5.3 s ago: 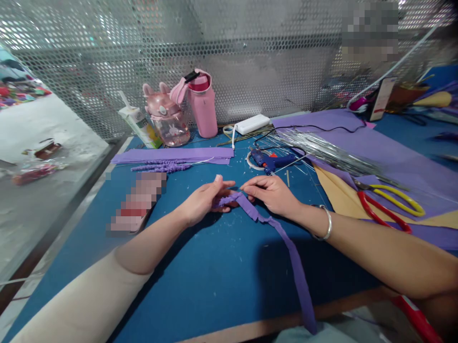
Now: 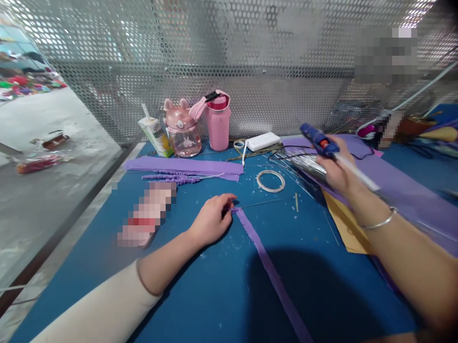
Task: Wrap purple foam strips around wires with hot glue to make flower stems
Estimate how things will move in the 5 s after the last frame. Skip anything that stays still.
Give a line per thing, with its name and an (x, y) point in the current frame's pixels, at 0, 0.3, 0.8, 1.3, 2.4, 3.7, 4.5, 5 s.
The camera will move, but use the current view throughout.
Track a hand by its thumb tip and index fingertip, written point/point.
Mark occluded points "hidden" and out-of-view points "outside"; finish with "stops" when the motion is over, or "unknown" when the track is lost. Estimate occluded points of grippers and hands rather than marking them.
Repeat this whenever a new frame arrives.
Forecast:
purple foam strip on wire stem: (259, 246) (257, 241) (258, 243) (245, 244) (266, 231) (266, 231) (273, 250) (274, 251)
blue hot glue gun: (321, 142) (276, 174) stops
left hand: (229, 212)/(237, 200) (228, 212)/(237, 202) (231, 207)/(233, 197) (235, 199)/(236, 205) (240, 207)/(236, 205) (240, 209)/(238, 209) (244, 209)/(248, 229) (241, 217)/(242, 228)
right hand: (314, 158)/(312, 146) (290, 175)/(276, 165) (263, 203)/(251, 196) (247, 214)/(243, 208) (244, 209)/(249, 208) (246, 214)/(252, 216) (261, 220)/(257, 224) (256, 210)/(247, 220)

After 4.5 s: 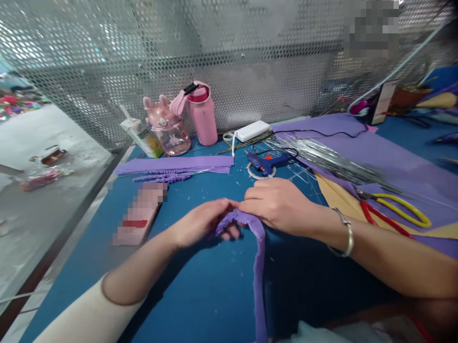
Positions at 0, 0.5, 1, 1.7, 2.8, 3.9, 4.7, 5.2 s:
purple foam strip on wire stem: (260, 234) (263, 236) (264, 243) (266, 233) (265, 246) (254, 247) (253, 245) (252, 243)
blue hot glue gun: (266, 162) (266, 162) (266, 162) (266, 162) (266, 162) (266, 162) (264, 160) (281, 180)
left hand: (228, 197)/(236, 217) (228, 206)/(231, 217) (228, 208)/(230, 208) (215, 204)/(216, 196) (239, 226)/(238, 239) (232, 212)/(235, 210) (225, 212)/(233, 210) (227, 212)/(232, 210)
right hand: (247, 207)/(244, 211) (241, 198)/(234, 208) (232, 211)/(236, 215) (237, 204)/(238, 206) (238, 220)/(238, 222) (282, 190)/(282, 189) (272, 167)/(264, 156) (277, 189)/(286, 194)

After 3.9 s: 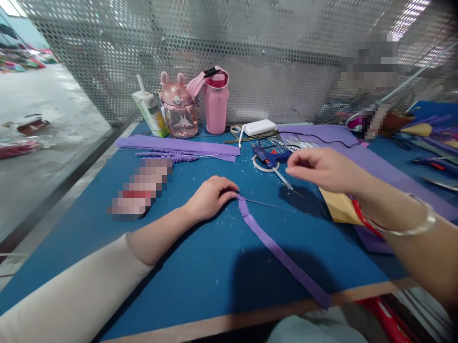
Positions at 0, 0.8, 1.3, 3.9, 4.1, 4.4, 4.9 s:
blue hot glue gun: (270, 155) (270, 153) (287, 171) hidden (331, 107) (254, 162) (259, 163)
right hand: (291, 175)/(290, 176) (277, 161)/(270, 150) (283, 177)/(288, 185) unknown

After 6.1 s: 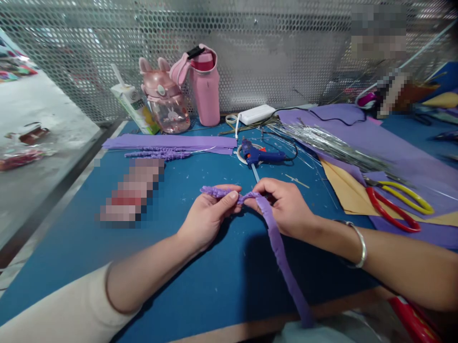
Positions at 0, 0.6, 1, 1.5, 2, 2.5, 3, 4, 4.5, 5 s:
purple foam strip on wire stem: (270, 217) (284, 210) (272, 211) (268, 219) (264, 220) (275, 207) (264, 214) (265, 219) (260, 225) (265, 218)
left hand: (240, 193)/(240, 190) (244, 199)/(243, 181) (239, 190)/(245, 196) (243, 199)/(242, 199) (239, 203)/(242, 197) (237, 187)/(236, 191) (244, 192)/(245, 193) (241, 207)/(245, 201) (246, 203)/(251, 205) (242, 196)/(241, 178)
right hand: (246, 202)/(253, 203) (264, 200)/(258, 205) (275, 183)/(266, 182) (250, 197)/(253, 210) (249, 194)/(251, 204) (258, 185)/(257, 189) (251, 192)/(248, 195) (251, 199)/(253, 207) (251, 200)/(259, 213) (253, 184)/(257, 195)

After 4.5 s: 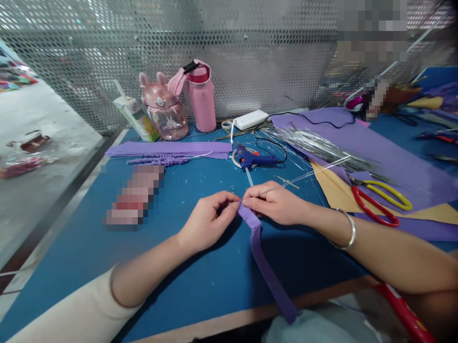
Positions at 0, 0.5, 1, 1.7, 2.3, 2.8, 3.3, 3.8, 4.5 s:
purple foam strip on wire stem: (254, 224) (258, 217) (249, 219) (248, 210) (248, 210) (251, 222) (248, 218) (247, 217) (249, 220)
blue hot glue gun: (250, 158) (250, 158) (250, 158) (249, 156) (249, 155) (267, 134) (298, 137) (275, 172) (266, 187)
pink smartphone: (136, 194) (136, 194) (136, 194) (136, 194) (122, 189) (115, 198) stops
left hand: (238, 204)/(243, 205) (235, 198)/(235, 181) (232, 201)/(238, 190) (181, 180)/(161, 149) (142, 186)/(103, 158) (242, 204)/(244, 205) (229, 193)/(238, 187) (228, 196)/(232, 193) (227, 200)/(235, 196)
right hand: (243, 201)/(251, 213) (244, 187)/(249, 197) (302, 271)/(306, 260) (265, 168)/(251, 151) (258, 163)/(249, 147) (271, 142)/(265, 146) (292, 140)/(287, 140) (283, 169)/(275, 177) (273, 187)/(280, 198)

